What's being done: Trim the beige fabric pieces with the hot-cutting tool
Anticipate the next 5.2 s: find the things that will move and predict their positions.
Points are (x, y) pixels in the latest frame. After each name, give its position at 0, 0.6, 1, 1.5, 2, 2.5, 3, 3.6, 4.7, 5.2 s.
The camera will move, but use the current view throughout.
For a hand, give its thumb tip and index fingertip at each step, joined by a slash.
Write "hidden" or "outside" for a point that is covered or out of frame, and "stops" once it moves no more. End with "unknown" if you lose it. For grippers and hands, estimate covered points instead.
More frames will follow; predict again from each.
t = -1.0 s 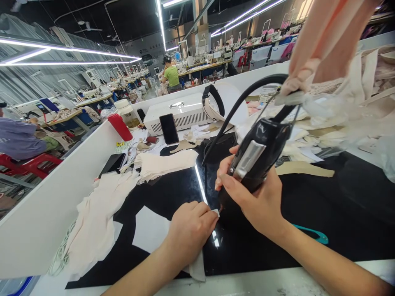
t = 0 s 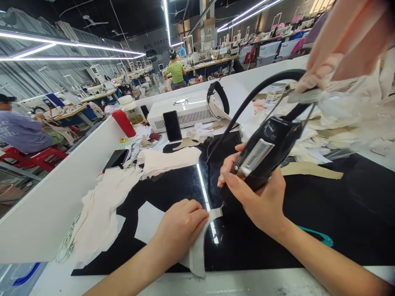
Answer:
black hot-cutting tool: (262, 156) (267, 157) (257, 155) (243, 156) (253, 155) (251, 161) (258, 161) (261, 162) (288, 198) (287, 210)
left hand: (207, 213)/(206, 220) (202, 220)/(207, 225) (202, 219)/(209, 227) (205, 220)/(212, 225) (201, 220)/(209, 228) (203, 221)/(214, 223) (201, 219)/(211, 224) (201, 220)/(209, 228) (188, 239)/(202, 244) (236, 269)/(214, 232)
right hand: (216, 169)/(237, 154) (224, 172)/(241, 153) (218, 170)/(235, 149) (206, 173)/(222, 155) (216, 168)/(233, 151) (212, 178)/(229, 158) (218, 179)/(235, 158) (220, 178)/(236, 158) (229, 207)/(254, 184) (230, 219)/(253, 191)

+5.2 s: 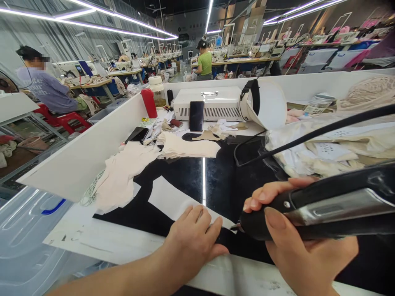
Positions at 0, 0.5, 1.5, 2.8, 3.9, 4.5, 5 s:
black hot-cutting tool: (327, 206) (295, 177) (273, 158) (307, 184) (298, 188) (284, 190) (277, 191)
beige fabric piece: (182, 206) (185, 206) (185, 207) (191, 210) (182, 213) (180, 212) (180, 211)
left hand: (233, 254)/(219, 219) (235, 262)/(220, 220) (236, 265)/(219, 221) (195, 216)/(195, 217) (214, 229)/(220, 227) (218, 235)/(217, 225) (216, 232)/(218, 223)
right hand: (260, 202)/(287, 185) (245, 176)/(269, 163) (227, 165)/(245, 155) (259, 194)/(273, 172) (254, 193)/(270, 174) (252, 195)/(270, 172) (251, 194)/(270, 170)

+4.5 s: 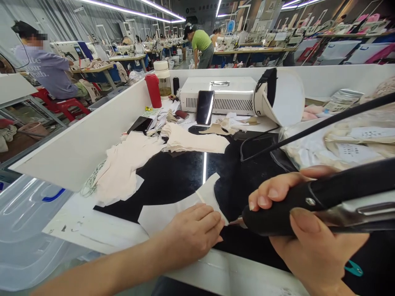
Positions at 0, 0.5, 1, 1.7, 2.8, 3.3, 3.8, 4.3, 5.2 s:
black hot-cutting tool: (330, 200) (324, 200) (319, 186) (310, 178) (319, 206) (316, 207) (313, 201) (312, 188) (310, 194)
beige fabric piece: (184, 208) (183, 207) (184, 207) (184, 212) (206, 216) (207, 217) (207, 218) (207, 218) (209, 239)
left hand: (224, 234)/(222, 224) (221, 231)/(223, 221) (222, 232)/(223, 221) (227, 244)/(225, 226) (220, 233)/(220, 221) (218, 233)/(221, 220) (217, 232)/(222, 221) (219, 234)/(223, 222) (214, 212)/(223, 216)
right hand: (285, 202)/(305, 175) (284, 201)/(305, 173) (266, 182)/(291, 163) (256, 175)/(281, 160) (275, 198)/(297, 176) (273, 197)/(298, 174) (273, 188)/(299, 166) (265, 177)/(294, 160) (263, 186)/(283, 166)

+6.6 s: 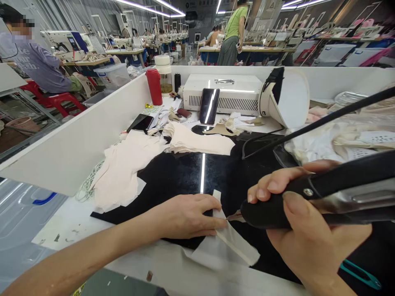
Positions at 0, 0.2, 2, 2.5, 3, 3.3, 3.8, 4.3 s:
black hot-cutting tool: (324, 194) (324, 187) (320, 162) stops
beige fabric piece: (221, 242) (221, 242) hidden (209, 195) (198, 143) (196, 141) (190, 140) (200, 144)
left hand: (217, 232)/(223, 225) (216, 231)/(223, 225) (247, 209)/(244, 216) (179, 157)/(185, 164) (176, 124)/(177, 120) (178, 125)/(175, 122) (171, 125)/(170, 119) (146, 136)/(142, 132)
right hand: (278, 185)/(302, 170) (279, 181)/(304, 166) (245, 199)/(209, 216) (196, 170)/(195, 176) (209, 137)/(210, 139) (208, 136)/(210, 133) (209, 141)/(203, 140) (203, 154)/(199, 153)

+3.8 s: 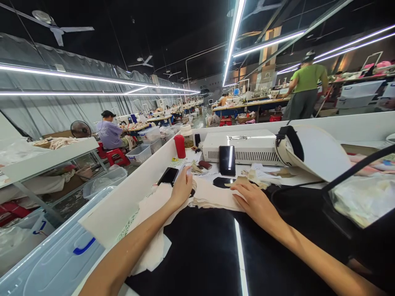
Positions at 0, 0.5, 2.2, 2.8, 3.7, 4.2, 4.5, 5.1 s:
beige fabric piece: (214, 194) (225, 197) stops
beige fabric piece: hidden (161, 216) (160, 214) (161, 215) (199, 266) (215, 280) (219, 287) (232, 288)
left hand: (195, 176)/(195, 171) (174, 187)/(171, 183) (156, 200)/(153, 193) (166, 216)/(164, 208) (213, 242)/(207, 243) (235, 251)/(221, 254) (232, 247)/(220, 253) (251, 252)/(245, 259)
right hand: (235, 194)/(229, 192) (230, 209)/(226, 207) (218, 268)/(217, 275) (219, 270)/(218, 279) unknown

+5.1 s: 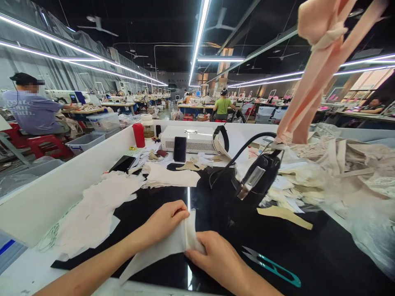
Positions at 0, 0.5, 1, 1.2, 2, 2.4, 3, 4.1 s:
black hot-cutting tool: (257, 181) (257, 181) (259, 183) (231, 177) (211, 169) (213, 168) (214, 169) (216, 171)
beige fabric piece: (171, 243) (181, 244) (182, 253) (184, 253) (178, 261) (179, 261) (177, 260) (175, 260)
left hand: (186, 213)/(181, 219) (193, 246)/(196, 255) (189, 266)/(200, 269) (186, 254)/(196, 260) (194, 244)/(197, 255) (190, 245)/(194, 258) (192, 245)/(196, 259) (196, 243)/(199, 250)
right hand: (189, 255)/(203, 256) (229, 254)/(229, 256) (238, 189)/(254, 169) (217, 184)/(231, 169) (210, 179)/(217, 172) (210, 179)/(216, 173) (211, 180)/(215, 172) (208, 183)/(214, 173)

